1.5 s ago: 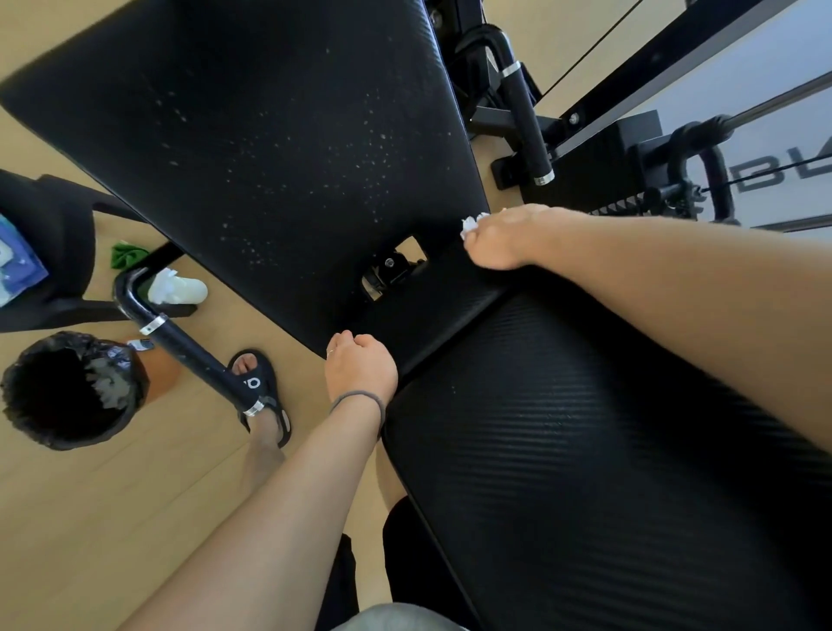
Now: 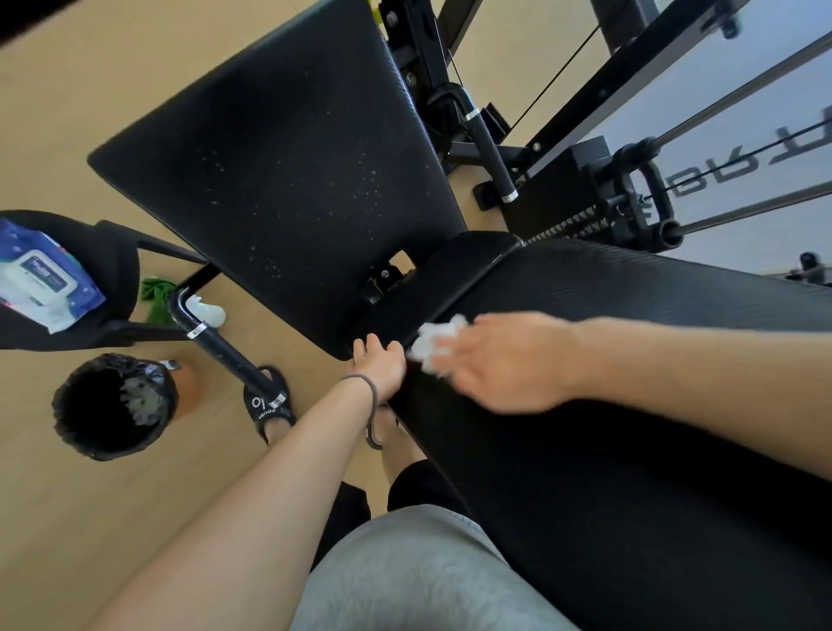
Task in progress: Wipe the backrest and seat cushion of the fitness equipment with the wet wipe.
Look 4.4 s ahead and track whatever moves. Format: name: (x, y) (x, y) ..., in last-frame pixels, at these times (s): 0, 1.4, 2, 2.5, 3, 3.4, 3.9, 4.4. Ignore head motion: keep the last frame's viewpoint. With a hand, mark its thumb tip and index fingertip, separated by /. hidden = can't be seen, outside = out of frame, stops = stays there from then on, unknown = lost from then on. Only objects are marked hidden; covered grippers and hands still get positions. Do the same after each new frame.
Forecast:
white wet wipe: (435, 342) (367, 370) (339, 335) hidden hidden hidden (247, 336) (222, 329)
left hand: (383, 352)/(376, 347) (353, 347)/(364, 355) (323, 337)/(344, 352) (353, 337)/(344, 346) (346, 343)/(352, 351) (312, 348)/(317, 345) (194, 307)/(207, 295) (184, 292)/(204, 290)
right hand: (456, 374)/(446, 366) (385, 395)/(388, 392) (354, 343)/(358, 344) unknown

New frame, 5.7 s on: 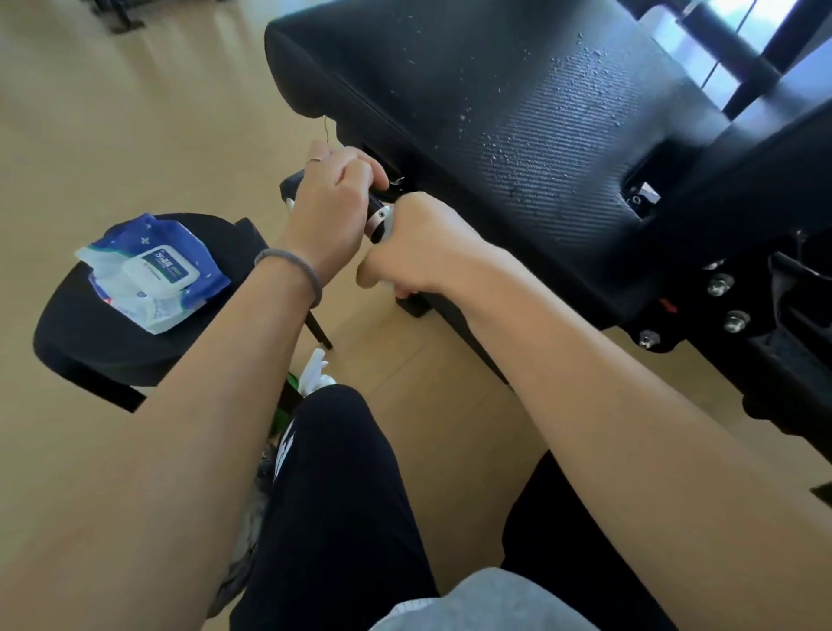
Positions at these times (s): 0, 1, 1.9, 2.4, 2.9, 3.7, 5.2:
white wet wipe: (386, 224) (489, 343) (410, 250) (360, 192) (383, 222) hidden (394, 188)
left hand: (360, 168)/(389, 182) (363, 169)/(388, 180) (356, 152)/(384, 163) (377, 176)/(388, 155) (380, 213)/(401, 192) (391, 220)/(379, 192) (360, 215)/(370, 216)
right hand: (362, 273)/(386, 263) (465, 355)/(484, 349) (362, 233)/(371, 187) (350, 224)/(385, 139) (373, 271)/(428, 137) (389, 265)/(417, 230) (395, 262)/(424, 213)

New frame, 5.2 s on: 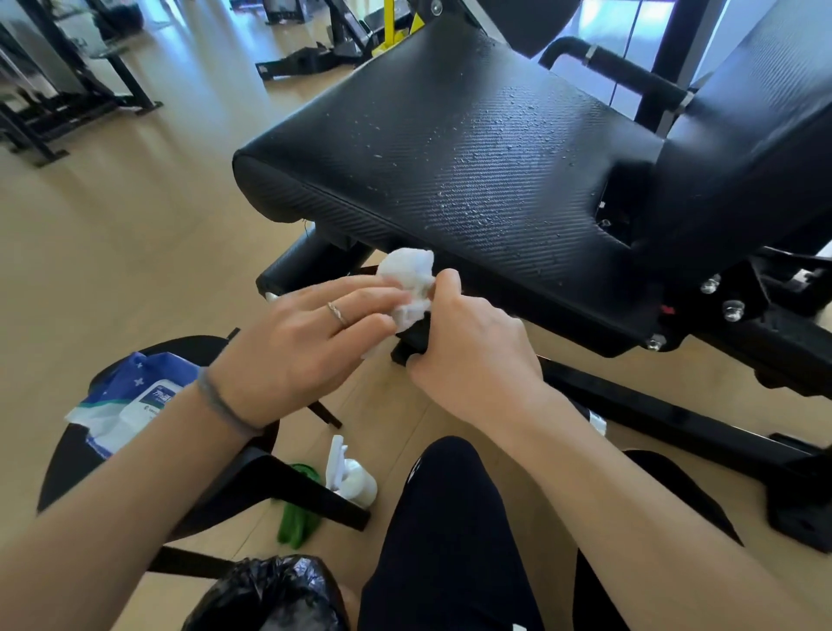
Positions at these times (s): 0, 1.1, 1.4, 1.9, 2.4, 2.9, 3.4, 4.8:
white wet wipe: (407, 281) (546, 260) (534, 238) (553, 244) (537, 247) (522, 232) (550, 212) (434, 205)
left hand: (382, 315)/(388, 312) (518, 246)/(547, 215) (465, 204)/(471, 174) (444, 203)/(435, 183) (443, 206)/(433, 190) (440, 207)/(434, 195) (442, 210)/(436, 193) (326, 159)/(281, 131)
right hand: (419, 346)/(435, 292) (542, 297)/(536, 241) (516, 290)/(511, 242) (537, 287)/(541, 245) (513, 287)/(529, 231) (514, 250)/(513, 213) (539, 227)/(545, 205) (438, 243)/(418, 200)

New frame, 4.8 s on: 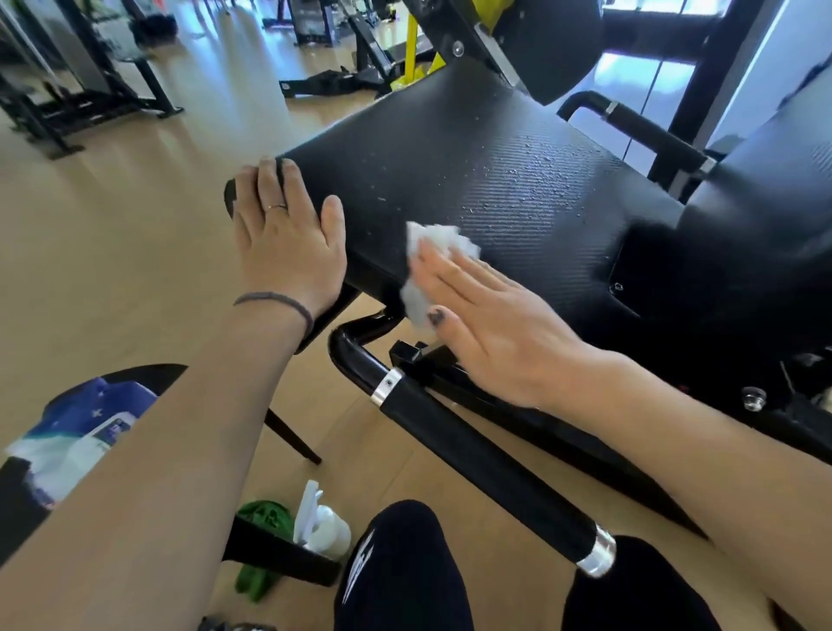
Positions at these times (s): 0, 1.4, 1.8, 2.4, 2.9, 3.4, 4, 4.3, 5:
white wet wipe: (435, 260) (493, 183) (526, 182) (556, 216) (516, 206) (476, 143) (553, 138) (461, 118) (605, 164)
left hand: (324, 198)/(279, 163) (401, 174)/(375, 184) (408, 193)/(386, 201) (399, 200)/(383, 206) (400, 202)/(382, 208) (398, 205)/(384, 210) (396, 206)/(381, 211) (419, 188)/(407, 196) (501, 175)/(488, 178)
right hand: (436, 304)/(419, 251) (480, 199)/(483, 174) (507, 200)/(526, 175) (502, 227)/(543, 228) (483, 221)/(509, 212) (467, 158)/(464, 145) (541, 147)/(547, 134) (456, 131)/(447, 123) (585, 167)/(608, 168)

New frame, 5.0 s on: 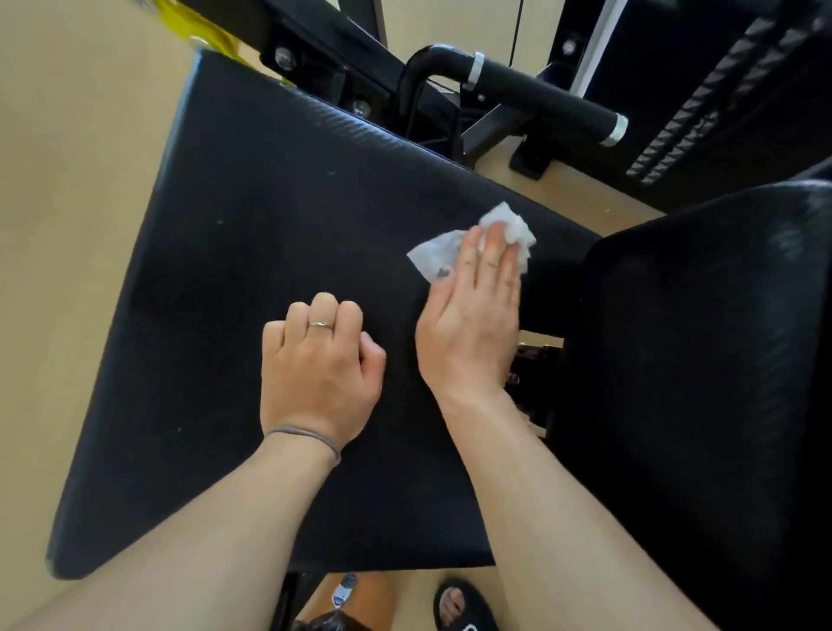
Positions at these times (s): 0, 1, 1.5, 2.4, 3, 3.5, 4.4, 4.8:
white wet wipe: (478, 242) (473, 215) (443, 201) (637, 294) (657, 271) hidden hidden (354, 120)
right hand: (452, 271)/(484, 231) (431, 234)/(463, 203) (490, 164)/(441, 183) (668, 352)/(635, 304) (651, 344)/(648, 251) (537, 220)/(562, 229) (507, 148)/(496, 202) (336, 127)/(344, 107)

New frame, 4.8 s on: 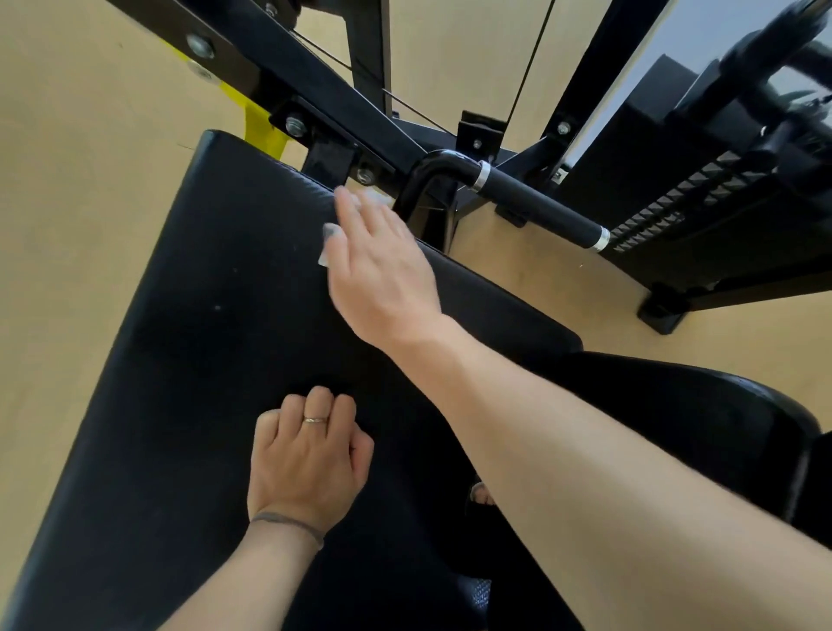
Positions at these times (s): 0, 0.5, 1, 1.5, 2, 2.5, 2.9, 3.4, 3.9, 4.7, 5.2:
white wet wipe: (361, 215) (419, 238) (495, 208) (503, 205) (473, 186) (561, 227) (479, 191) (559, 212) (474, 176) (326, 275) (295, 286)
left hand: (346, 417)/(330, 419) (345, 417)/(331, 421) (377, 355)/(368, 368) (394, 287)/(382, 292) (389, 288)/(379, 294) (391, 287)/(379, 293) (390, 286)/(378, 294) (390, 287)/(379, 293) (393, 286)/(380, 291) (264, 465)/(259, 473) (268, 472)/(258, 474)
right hand: (344, 226)/(352, 196) (385, 263)/(399, 232) (485, 191)/(511, 152) (470, 227)/(488, 220) (475, 203)/(487, 181) (551, 243)/(559, 228) (488, 211)/(491, 185) (563, 249)/(568, 233) (482, 222)/(496, 167) (289, 344)/(289, 276) (278, 359)/(279, 286)

